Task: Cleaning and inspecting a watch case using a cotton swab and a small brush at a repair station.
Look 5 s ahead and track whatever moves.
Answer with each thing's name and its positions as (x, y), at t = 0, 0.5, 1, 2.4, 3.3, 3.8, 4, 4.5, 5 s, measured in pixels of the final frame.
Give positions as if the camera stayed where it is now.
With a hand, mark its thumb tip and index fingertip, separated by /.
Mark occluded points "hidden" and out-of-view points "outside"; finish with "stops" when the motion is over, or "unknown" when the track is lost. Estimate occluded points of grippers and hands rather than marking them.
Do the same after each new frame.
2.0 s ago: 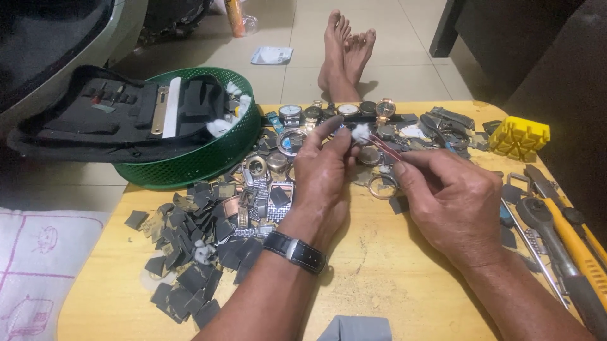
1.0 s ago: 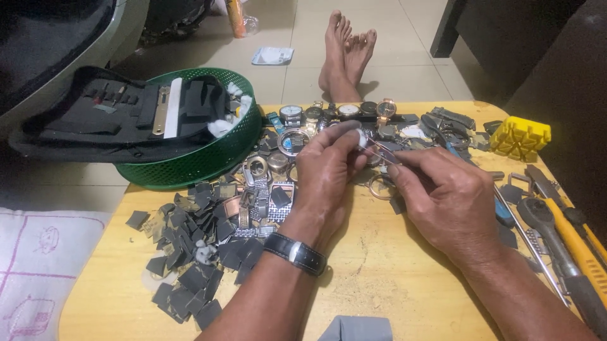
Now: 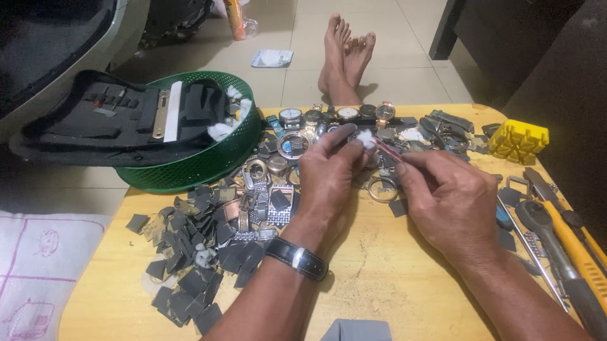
small dark watch case: (358, 138) (364, 141) (363, 150) (352, 134) (366, 144) (357, 138) (356, 137) (359, 146) (364, 143)
left hand: (360, 145)/(351, 126) (349, 139)/(350, 124) (359, 143)/(362, 130) (350, 140)/(340, 119) (358, 146)/(362, 129) (344, 140)/(351, 125) (344, 139)/(351, 126) (370, 155)/(355, 120) (373, 149)/(370, 132)

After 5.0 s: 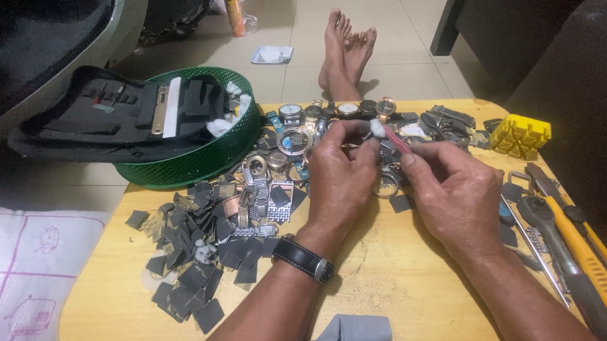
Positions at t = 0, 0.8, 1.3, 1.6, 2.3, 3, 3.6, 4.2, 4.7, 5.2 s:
red tweezers: (397, 141) (394, 145) (400, 145) (391, 151) (397, 145) (395, 144) (393, 148) (385, 153) (382, 150) (386, 147)
white cotton wad: (377, 128) (371, 129) (380, 128) (368, 134) (374, 126) (373, 125) (371, 129) (370, 138) (363, 144) (363, 133)
left hand: (376, 145)/(372, 127) (371, 135)/(374, 133) (370, 150)/(363, 127) (369, 155)/(360, 116) (355, 134)/(361, 125) (354, 132)/(352, 118) (350, 133)/(358, 133) (364, 135)/(363, 131) (358, 133)/(359, 127) (360, 138)/(360, 124)
right hand: (410, 162)/(410, 150) (406, 169)/(404, 156) (411, 167)/(409, 156) (401, 171)/(399, 163) (409, 165)/(408, 157) (406, 164)/(406, 155) (406, 164)/(403, 155) (398, 170)/(396, 158) (403, 165)/(395, 158) (405, 163)/(397, 155)

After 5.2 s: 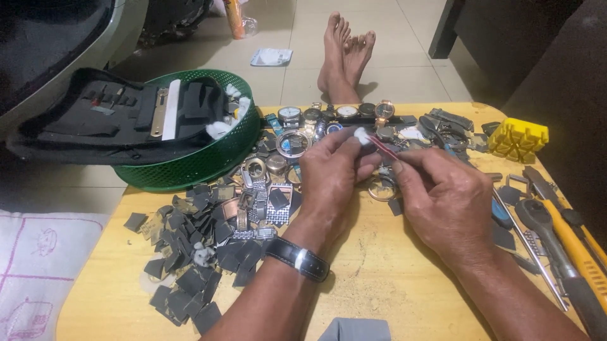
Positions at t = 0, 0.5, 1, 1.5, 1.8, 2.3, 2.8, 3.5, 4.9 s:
red tweezers: (384, 149) (395, 141) (413, 134) (413, 134) (412, 133) (357, 132) (377, 134) (399, 136) (395, 154)
white cotton wad: (361, 135) (372, 130) (386, 124) (387, 123) (388, 124) (336, 121) hidden hidden hidden
left hand: (358, 140)/(358, 126) (354, 137)/(353, 123) (350, 109)/(354, 111) (356, 105)/(353, 111) (369, 100)/(373, 137) (326, 121)/(326, 112) (256, 115)/(213, 85) (335, 136)/(346, 123) (391, 199)/(375, 183)
right hand: (403, 165)/(395, 157) (411, 159)/(410, 149) (425, 155)/(425, 148) (426, 155)/(426, 148) (425, 153)/(426, 147) (374, 145)/(369, 141) (253, 131)/(258, 148) (416, 150)/(417, 148) (415, 203)/(414, 192)

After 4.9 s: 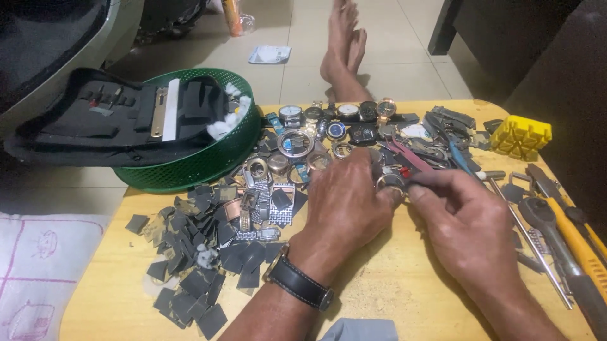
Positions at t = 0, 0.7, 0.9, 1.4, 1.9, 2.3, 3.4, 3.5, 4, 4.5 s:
rose-gold ring-shaped watch case: (390, 185) (386, 169) (385, 169) (394, 175) (395, 174) (372, 156) (402, 183) (396, 177) stops
small dark sandpaper piece: hidden (416, 165) (417, 165) (406, 163) (405, 165) (439, 162) (411, 168) (403, 167) stops
left hand: (392, 195)/(376, 179) (387, 171)/(387, 161) (380, 168)/(386, 161) (391, 192)/(397, 193) (393, 187)/(400, 194) (379, 170)/(381, 163) (415, 199)/(412, 202) (398, 190)/(403, 193) (395, 193)/(403, 193) (393, 191)/(401, 195)
right hand: (416, 199)/(414, 188) (433, 167)/(434, 171) (420, 172)/(420, 162) (412, 172)/(413, 160) (409, 172)/(409, 154) (445, 170)/(450, 143) (422, 170)/(417, 158) (417, 170)/(410, 159) (414, 176)/(406, 162) (409, 177)/(403, 163)

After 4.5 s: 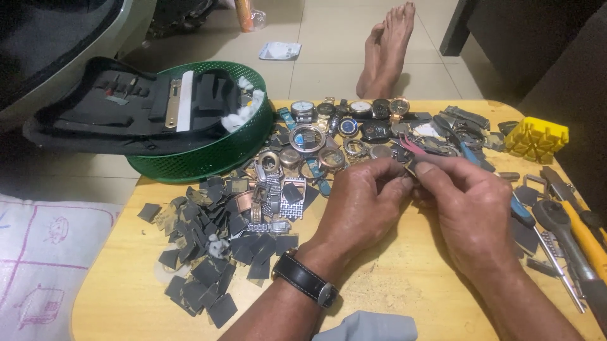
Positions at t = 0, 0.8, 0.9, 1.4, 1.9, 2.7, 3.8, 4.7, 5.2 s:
left hand: (407, 187)/(415, 192) (410, 188)/(417, 190) (408, 187)/(415, 193) (410, 187)/(418, 189) (408, 185)/(417, 186) (404, 183)/(410, 178) (409, 186)/(413, 200) (405, 186)/(409, 194) (405, 183)/(410, 193)
right hand: (422, 174)/(416, 160) (420, 170)/(415, 164) (420, 174)/(416, 168) (424, 172)/(418, 168) (422, 171)/(416, 166) (434, 165)/(428, 164) (422, 174)/(425, 160) stops

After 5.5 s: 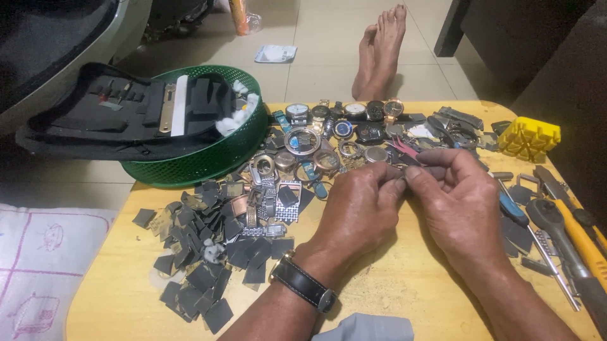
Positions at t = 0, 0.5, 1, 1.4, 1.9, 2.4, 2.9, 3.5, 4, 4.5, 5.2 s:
left hand: (399, 186)/(404, 194) (396, 186)/(404, 191) (396, 186)/(400, 196) (397, 185)/(401, 198) (399, 186)/(406, 195) (397, 185)/(403, 189) (395, 191)/(406, 187) (395, 198)/(392, 192) (395, 195)/(392, 190) (400, 196)/(396, 190) (394, 193)/(393, 189)
right hand: (411, 180)/(419, 159) (408, 181)/(416, 162) (409, 178)/(416, 159) (411, 173)/(419, 155) (420, 173)/(422, 158) (408, 177)/(404, 163) (406, 176)/(405, 166) (408, 179)/(402, 166) (411, 179)/(407, 168) (412, 177)/(408, 166) (417, 174)/(416, 164)

